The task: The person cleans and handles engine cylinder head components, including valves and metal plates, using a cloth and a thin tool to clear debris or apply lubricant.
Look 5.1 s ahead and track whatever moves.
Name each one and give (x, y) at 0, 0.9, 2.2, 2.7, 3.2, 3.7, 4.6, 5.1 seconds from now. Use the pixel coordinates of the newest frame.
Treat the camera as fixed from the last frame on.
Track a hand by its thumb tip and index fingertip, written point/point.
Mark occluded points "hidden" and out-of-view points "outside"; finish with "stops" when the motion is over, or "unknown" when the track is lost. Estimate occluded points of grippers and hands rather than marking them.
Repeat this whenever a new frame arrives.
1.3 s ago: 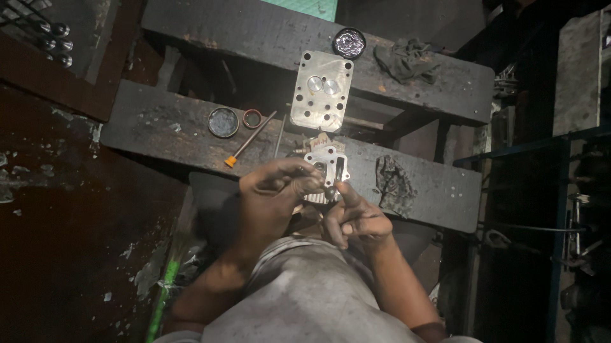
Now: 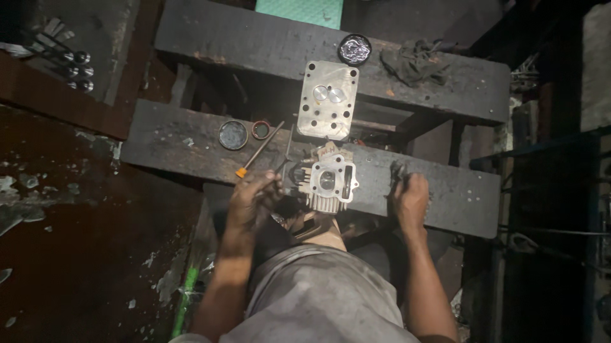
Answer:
small dirty dark rag: (400, 181) (400, 180) (398, 179) (399, 179) (396, 178) (397, 178) (395, 175) (411, 198)
small metal engine valve: (277, 173) (240, 140) hidden (311, 163) (326, 177) (326, 173) (322, 167) (320, 171)
left hand: (266, 175)/(270, 174) (257, 135)/(245, 126) (255, 132)/(250, 124) (312, 178)/(311, 174) (320, 185)/(322, 176) (301, 188)/(325, 179) (306, 200)/(326, 173) (353, 222)/(354, 203)
right hand: (402, 182)/(407, 180) (401, 192)/(414, 175) (399, 193)/(411, 174) (400, 194)/(411, 175) (397, 194)/(409, 175) (397, 194)/(409, 176) (395, 191)/(407, 174) (380, 254)/(375, 248)

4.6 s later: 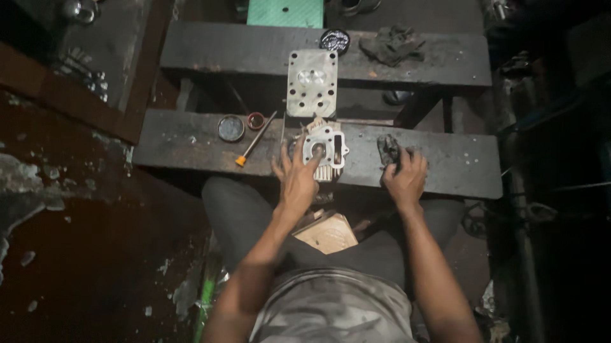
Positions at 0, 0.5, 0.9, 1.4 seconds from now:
small dirty dark rag: (390, 152) (402, 162) stops
left hand: (306, 180)/(321, 152) (345, 180)/(344, 164) (330, 193)/(328, 169) (273, 189)/(265, 188)
right hand: (393, 166)/(401, 148) (371, 201)/(367, 199) (352, 231)/(345, 220) (339, 232)/(338, 221)

